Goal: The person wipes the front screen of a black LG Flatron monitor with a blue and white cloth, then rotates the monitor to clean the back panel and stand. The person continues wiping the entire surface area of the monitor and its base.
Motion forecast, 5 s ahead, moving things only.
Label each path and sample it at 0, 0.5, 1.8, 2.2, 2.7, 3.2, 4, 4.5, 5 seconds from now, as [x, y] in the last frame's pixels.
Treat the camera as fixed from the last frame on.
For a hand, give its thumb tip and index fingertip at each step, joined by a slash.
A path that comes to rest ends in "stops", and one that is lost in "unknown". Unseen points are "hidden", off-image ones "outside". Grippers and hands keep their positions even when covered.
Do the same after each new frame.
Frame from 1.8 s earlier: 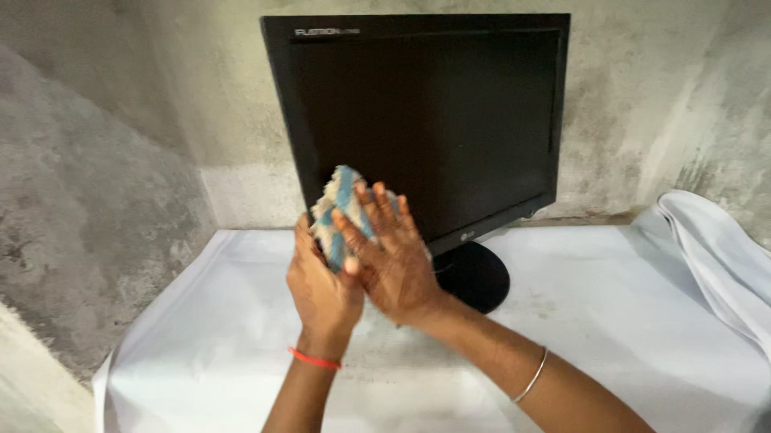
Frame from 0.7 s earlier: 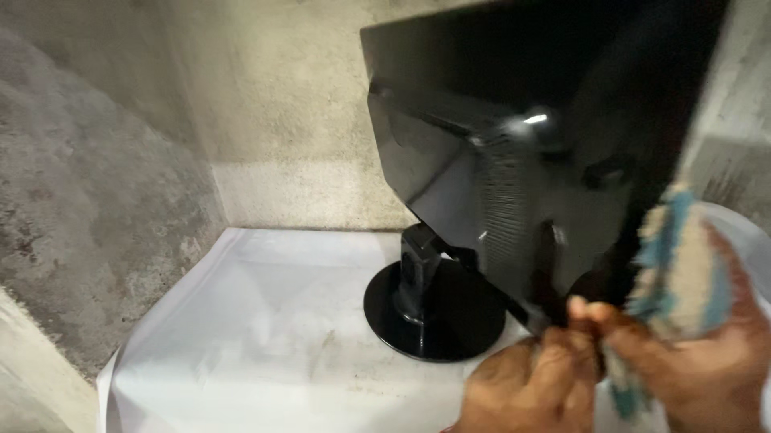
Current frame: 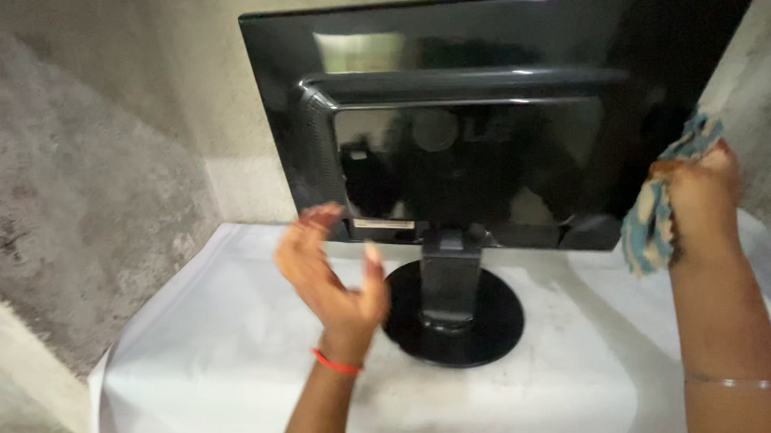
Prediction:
black LG monitor: [470, 144] [442, 152] [444, 141] [439, 141] [443, 140] [439, 137] [445, 141] [442, 136] [441, 128]
blue and white striped cloth: [665, 198] [690, 81] [612, 37] [455, 7] [541, 60] [613, 104] [594, 88] [510, 72] [422, 83]
left hand: [377, 244]/[334, 214] [288, 190]/[288, 198] [290, 185]/[291, 185] [287, 186]/[291, 192] [289, 181]/[294, 190] [284, 179]/[289, 179] [287, 178]/[293, 183] [283, 174]/[290, 181] [277, 182]/[290, 189]
right hand: [655, 170]/[669, 144] [676, 70]/[734, 27] [579, 75]/[568, 6] [321, 25]/outside unknown

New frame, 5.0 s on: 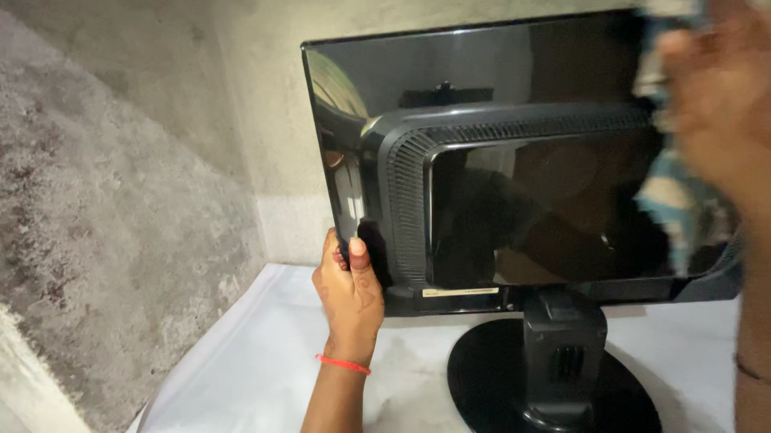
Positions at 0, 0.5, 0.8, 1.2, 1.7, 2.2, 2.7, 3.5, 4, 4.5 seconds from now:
black LG monitor: [548, 180] [560, 181] [554, 178] [549, 186] [545, 193] [553, 195] [554, 196] [550, 193] [551, 195] [566, 190]
blue and white striped cloth: [538, 132] [431, 145] [455, 235] [466, 197] [522, 176] [425, 300] [433, 297] [500, 329] [490, 335] [542, 383]
left hand: [358, 236]/[364, 241] [346, 272]/[362, 238] [336, 290]/[358, 232] [336, 289]/[358, 234] [345, 293]/[367, 245] [334, 301]/[366, 246] [330, 311]/[358, 239] [356, 297]/[359, 250] [378, 287]/[350, 238] [458, 331]/[430, 302]

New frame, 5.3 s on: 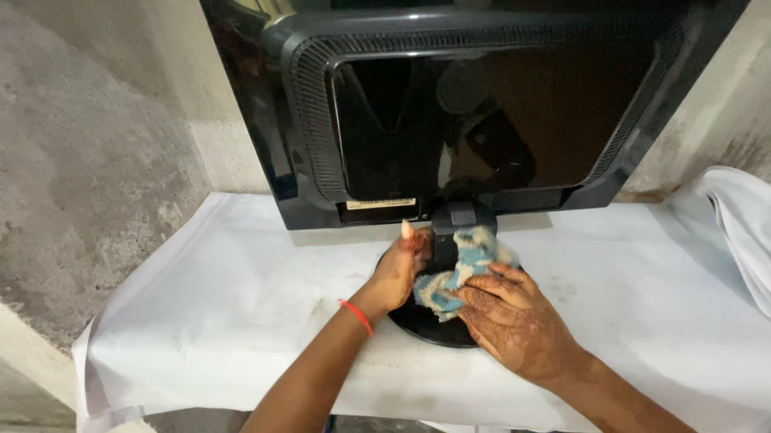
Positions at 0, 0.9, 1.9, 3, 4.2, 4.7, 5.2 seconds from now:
blue and white striped cloth: [464, 271] [472, 233] [502, 268] [516, 255] [531, 264] [537, 260] [533, 257]
left hand: [403, 227]/[444, 230] [413, 219]/[462, 234] [421, 215]/[462, 226] [427, 221]/[466, 238] [427, 223]/[470, 234] [423, 220]/[461, 229] [426, 221]/[467, 234]
right hand: [458, 322]/[453, 301] [459, 283]/[447, 266] [463, 296]/[454, 268] [460, 271]/[465, 251] [468, 263]/[470, 251] [474, 273]/[479, 262] [478, 266]/[477, 251]

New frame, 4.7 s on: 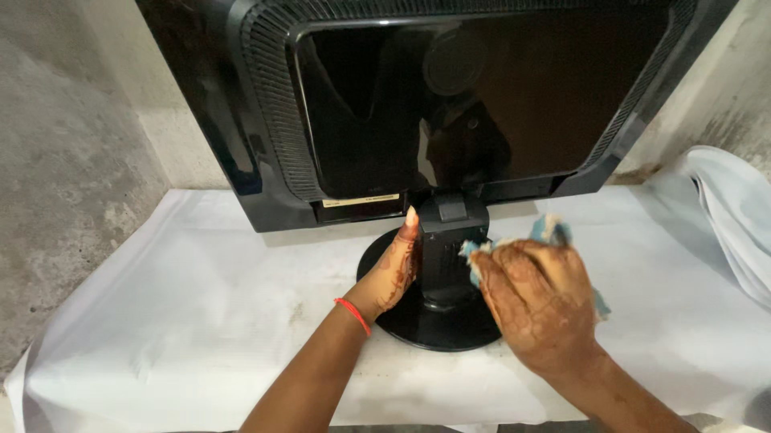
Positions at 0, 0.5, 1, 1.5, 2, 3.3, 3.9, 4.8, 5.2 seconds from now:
blue and white striped cloth: [536, 250] [531, 247] [531, 265] [515, 274] [479, 292] [513, 237] [430, 313] [461, 318] [533, 290]
left hand: [407, 211]/[447, 218] [412, 212]/[454, 222] [412, 214]/[453, 221] [411, 215]/[454, 224] [405, 213]/[458, 221] [431, 243]/[423, 228] [324, 223]/[392, 217] [383, 242]/[388, 231] [411, 245]/[400, 220]
right hand: [468, 268]/[473, 255] [471, 260]/[470, 244] [473, 286]/[467, 268] [467, 292]/[465, 277] [461, 340]/[432, 317] [482, 271]/[470, 267] [376, 317]/[360, 287] [440, 355]/[417, 356] [500, 277]/[485, 270]

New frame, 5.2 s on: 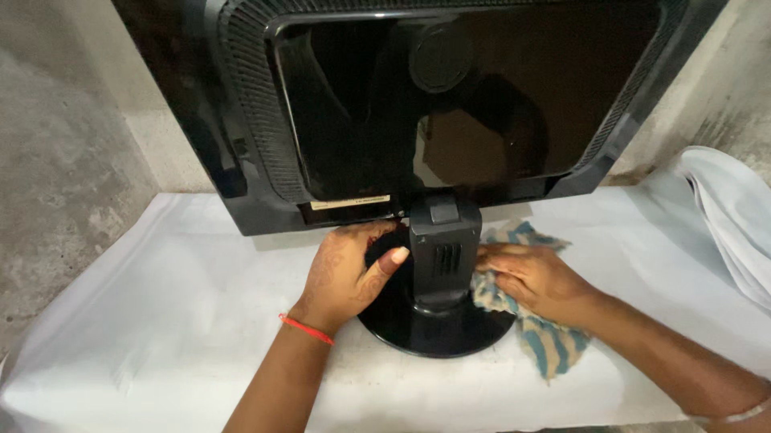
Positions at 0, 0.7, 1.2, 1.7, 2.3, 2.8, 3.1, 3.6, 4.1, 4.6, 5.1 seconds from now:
black LG monitor: [434, 84] [433, 86] [432, 91] [418, 82] [419, 86] [420, 86] [426, 88] [430, 97] [427, 90] [437, 92] [438, 93]
blue and white striped cloth: [530, 295] [491, 275] [543, 294] [544, 258] [510, 201] [551, 190] [505, 44] outside [655, 19] outside outside
left hand: [406, 251]/[395, 225] [414, 273]/[392, 217] [425, 278]/[412, 242] [419, 211]/[463, 227] [427, 215]/[471, 245] [433, 216]/[476, 244] [430, 223]/[471, 242] [428, 225]/[465, 241] [429, 220]/[465, 233] [437, 224]/[472, 241] [435, 228]/[473, 248]
right hand: [497, 282]/[481, 275] [413, 260]/[404, 249] [475, 285]/[457, 273] [525, 250]/[512, 219] [531, 218]/[492, 198] [553, 219]/[539, 199] [452, 146]/[466, 51] [382, 64]/outside [597, 74]/outside [422, 63]/outside outside

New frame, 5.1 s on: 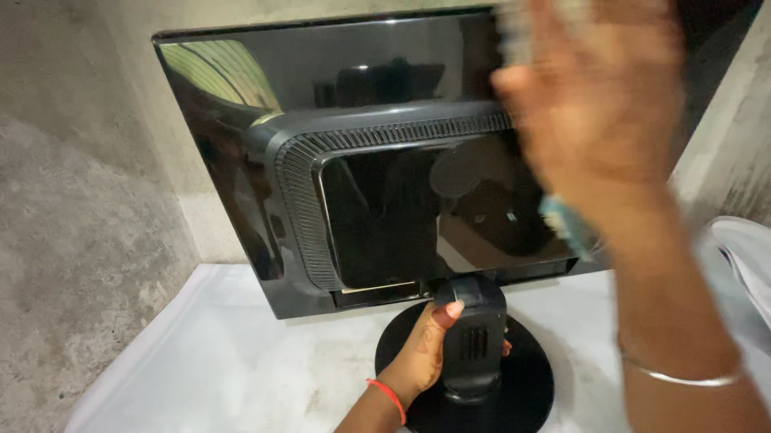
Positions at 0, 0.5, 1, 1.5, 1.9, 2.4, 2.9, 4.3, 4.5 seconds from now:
black LG monitor: [452, 174] [444, 175] [444, 175] [440, 172] [439, 161] [440, 167] [436, 163] [451, 160] [444, 160]
blue and white striped cloth: [542, 84] [320, 124] [650, 115] [617, 226] [417, 215] [624, 112] [410, 150] [313, 155] [343, 214]
left hand: [453, 301]/[493, 318] [444, 303]/[472, 291] [454, 295]/[483, 300] [454, 297]/[481, 300] [431, 302]/[465, 287] [452, 300]/[490, 320] [442, 300]/[476, 300] [432, 309]/[454, 291] [433, 308]/[458, 287]
right hand: [501, 87]/outside [279, 173]/[259, 110] [659, 44]/outside [586, 246]/[638, 183] [381, 304]/[365, 214] [594, 147]/[588, 76] [352, 219]/[369, 125] [251, 226]/[216, 165] [299, 275]/[266, 230]

